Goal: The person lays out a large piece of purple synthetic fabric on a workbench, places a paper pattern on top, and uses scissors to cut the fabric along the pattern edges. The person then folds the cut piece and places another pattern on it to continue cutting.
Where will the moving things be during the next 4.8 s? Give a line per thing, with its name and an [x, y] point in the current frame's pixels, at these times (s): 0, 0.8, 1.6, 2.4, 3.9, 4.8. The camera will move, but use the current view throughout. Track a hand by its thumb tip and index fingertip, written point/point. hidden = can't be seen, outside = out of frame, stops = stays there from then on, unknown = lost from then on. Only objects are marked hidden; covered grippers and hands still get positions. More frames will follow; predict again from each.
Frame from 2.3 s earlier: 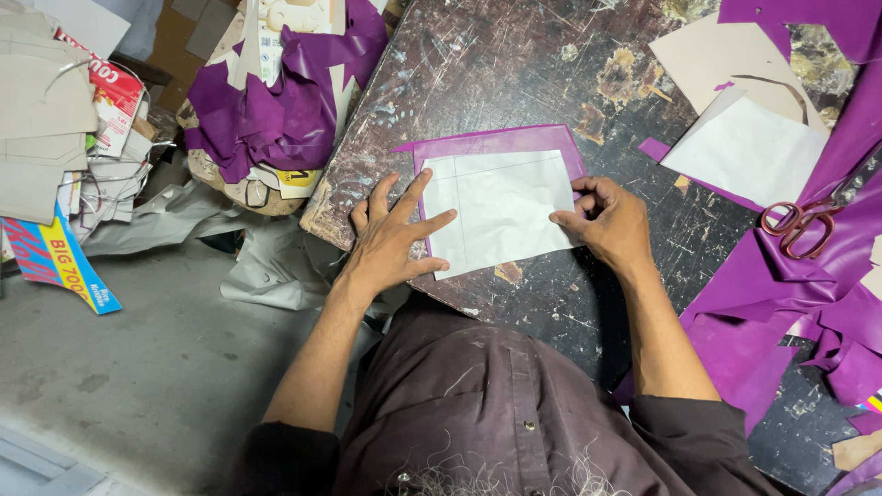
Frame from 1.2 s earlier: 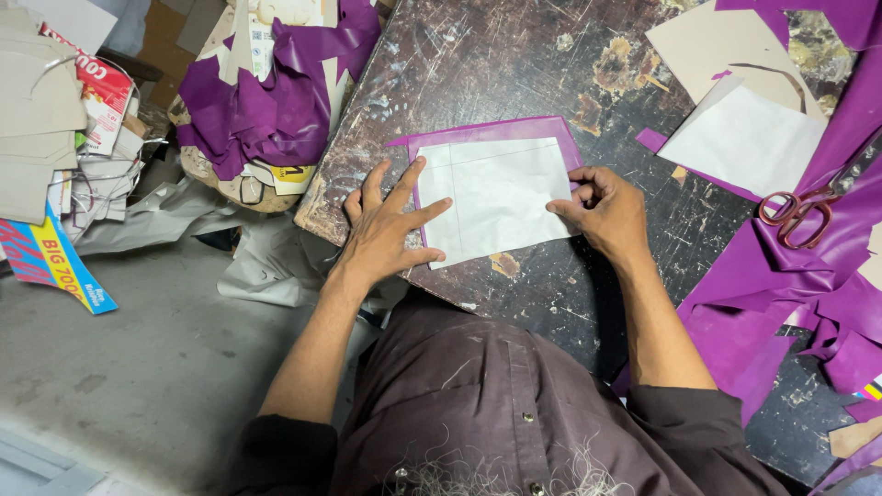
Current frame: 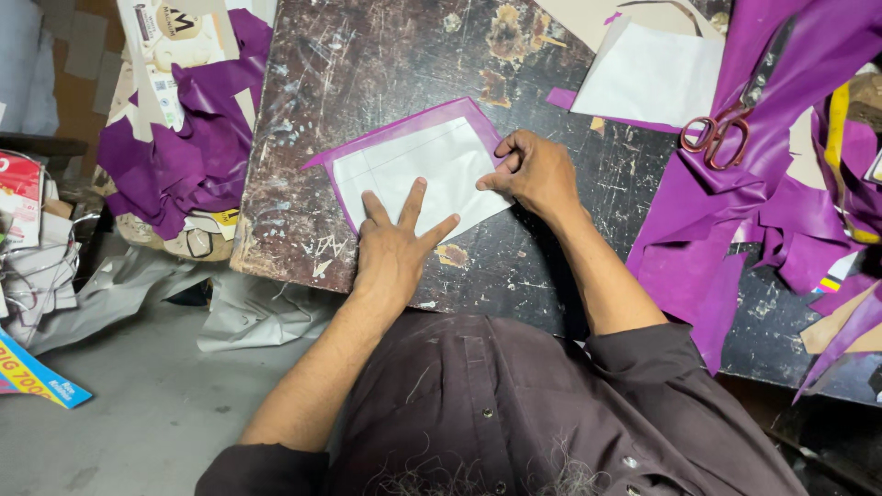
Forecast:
red-handled scissors: [739, 110] [739, 110] [739, 110] [739, 110] [764, 103] [562, 252]
left hand: [409, 248]/[456, 214] [410, 254]/[465, 214] [409, 220]/[407, 190] [444, 215]/[432, 154] [491, 203]/[458, 139] [496, 200]/[463, 143]
right hand: [480, 185]/[501, 161] [485, 180]/[507, 157] [432, 225]/[433, 170] [440, 226]/[448, 166] [743, 104]/[729, 128] [557, 286]/[579, 301]

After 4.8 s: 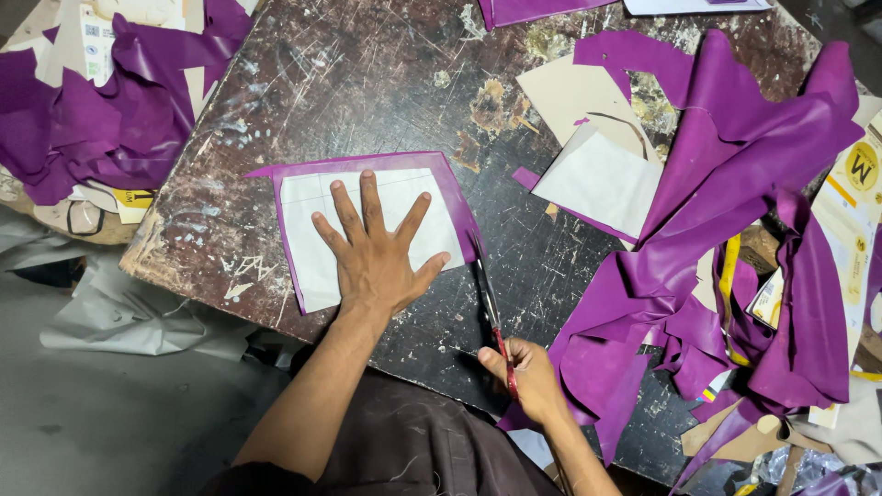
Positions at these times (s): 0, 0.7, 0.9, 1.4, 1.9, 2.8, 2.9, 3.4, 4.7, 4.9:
red-handled scissors: [493, 320] [499, 319] [498, 318] [500, 320] [497, 301] [486, 254] [486, 252] [482, 238] [552, 196] [552, 196]
left hand: [444, 258]/[426, 195] [447, 255]/[426, 195] [447, 255]/[427, 194] [446, 254]/[426, 194] [446, 254]/[427, 195] [447, 253]/[423, 193] [447, 254]/[422, 192] [445, 246]/[419, 187] [341, 290]/[379, 227] [343, 303]/[383, 240]
right hand: [483, 352]/[500, 371] [492, 348]/[504, 367] [492, 346]/[505, 368] [490, 347]/[508, 375] [485, 331]/[507, 352] [474, 283]/[499, 306] [475, 284]/[501, 303] [463, 262]/[489, 280] [459, 261]/[483, 248] [458, 273]/[455, 263]

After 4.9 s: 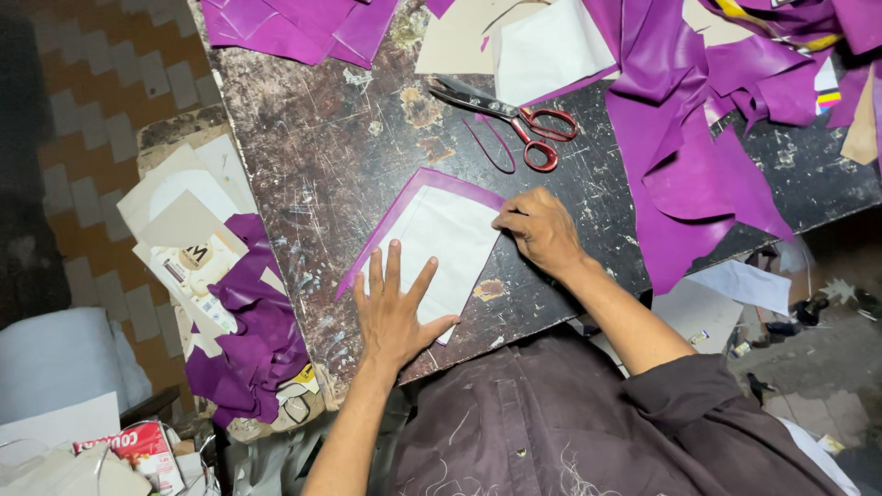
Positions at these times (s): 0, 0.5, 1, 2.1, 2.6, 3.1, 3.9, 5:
white paper pattern: [436, 256] [436, 256] [436, 256] [436, 256] [444, 255] [526, 235] [643, 270] hidden
folded purple fabric piece: [429, 249] [429, 249] [429, 249] [429, 249] [429, 249] [437, 256] outside outside
left hand: [456, 319]/[436, 258] [458, 323]/[441, 264] [456, 323]/[440, 265] [461, 325]/[446, 269] [447, 304]/[429, 258] [416, 245]/[385, 226] outside [682, 21]/outside
right hand: [508, 227]/[497, 223] [493, 253]/[497, 228] [496, 251]/[498, 223] [503, 247]/[512, 217] [479, 234]/[510, 196] [579, 206]/[589, 198] [701, 233]/[713, 225] [802, 394]/[816, 401]

